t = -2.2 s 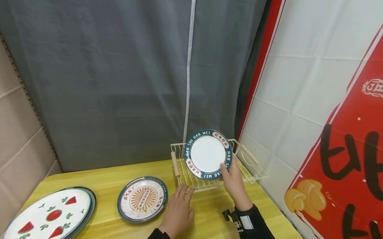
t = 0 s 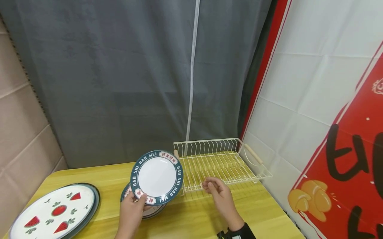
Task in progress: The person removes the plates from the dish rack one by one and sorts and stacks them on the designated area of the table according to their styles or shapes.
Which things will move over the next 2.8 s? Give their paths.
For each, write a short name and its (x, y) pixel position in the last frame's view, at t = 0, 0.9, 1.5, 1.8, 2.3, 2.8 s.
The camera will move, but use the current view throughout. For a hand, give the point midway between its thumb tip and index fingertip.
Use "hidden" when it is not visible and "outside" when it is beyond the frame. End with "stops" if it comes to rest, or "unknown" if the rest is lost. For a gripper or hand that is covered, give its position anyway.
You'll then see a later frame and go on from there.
small white plate with teal lettered rim: (157, 177) (142, 191) (144, 195) (143, 196) (143, 197) hidden
left hand: (145, 194) (128, 205) (129, 210) (128, 208) (122, 210) unknown

